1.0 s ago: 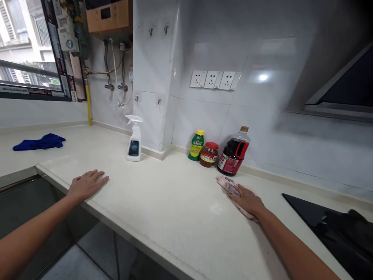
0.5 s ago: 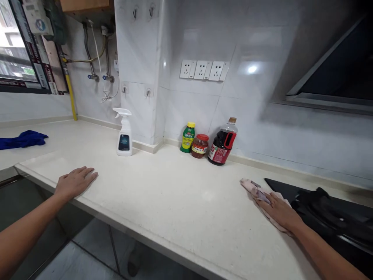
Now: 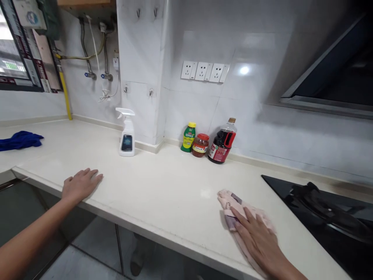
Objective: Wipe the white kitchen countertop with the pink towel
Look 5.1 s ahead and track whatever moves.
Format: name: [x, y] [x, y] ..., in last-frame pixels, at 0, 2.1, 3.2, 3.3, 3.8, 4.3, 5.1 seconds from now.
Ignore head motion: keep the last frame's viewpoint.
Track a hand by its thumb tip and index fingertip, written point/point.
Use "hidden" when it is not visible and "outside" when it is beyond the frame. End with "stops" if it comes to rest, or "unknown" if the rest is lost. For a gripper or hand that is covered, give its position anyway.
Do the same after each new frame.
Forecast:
pink towel: [244, 222] [132, 211] [228, 229] [235, 230] [142, 217] [142, 216] [288, 278]
left hand: [100, 174]/[96, 171] [95, 175]/[97, 175] [97, 174]/[97, 174] [97, 174]/[97, 174] [96, 174]/[96, 174] [96, 174]/[96, 174] [109, 172]/[105, 173]
right hand: [238, 226]/[233, 210] [134, 221]/[129, 206] unknown

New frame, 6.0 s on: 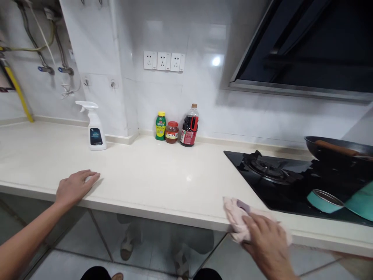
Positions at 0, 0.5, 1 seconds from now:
pink towel: [251, 219] [147, 205] [129, 215]
left hand: [96, 175]/[95, 176] [97, 180]/[98, 172] [150, 246]/[144, 205]
right hand: [246, 236]/[243, 219] [140, 210]/[136, 207] [152, 219]/[139, 200]

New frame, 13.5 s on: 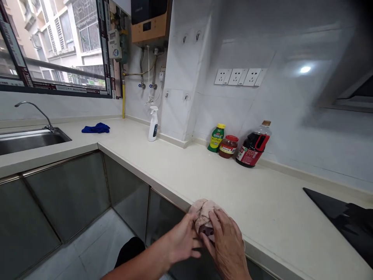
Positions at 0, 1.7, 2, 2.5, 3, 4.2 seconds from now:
pink towel: [205, 216] [289, 273] [190, 206] outside outside [187, 235]
left hand: [198, 212]/[207, 223] [180, 171]/[178, 172] [177, 171]/[175, 172] [178, 172]/[175, 173] [179, 172]/[176, 173] [176, 173]/[175, 176]
right hand: [209, 228]/[209, 212] [277, 276]/[280, 250] [187, 206]/[186, 194] outside/[301, 266] outside [191, 251]/[176, 235]

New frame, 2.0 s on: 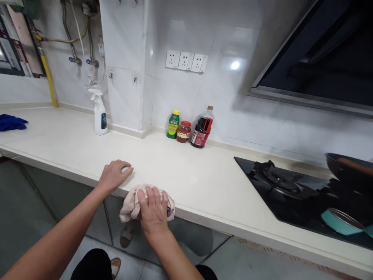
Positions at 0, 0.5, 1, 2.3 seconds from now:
pink towel: [146, 203] [232, 231] [269, 253] [150, 229]
right hand: [143, 203]/[140, 192] [229, 233]/[231, 221] [252, 247]/[295, 264] [155, 242]/[138, 233]

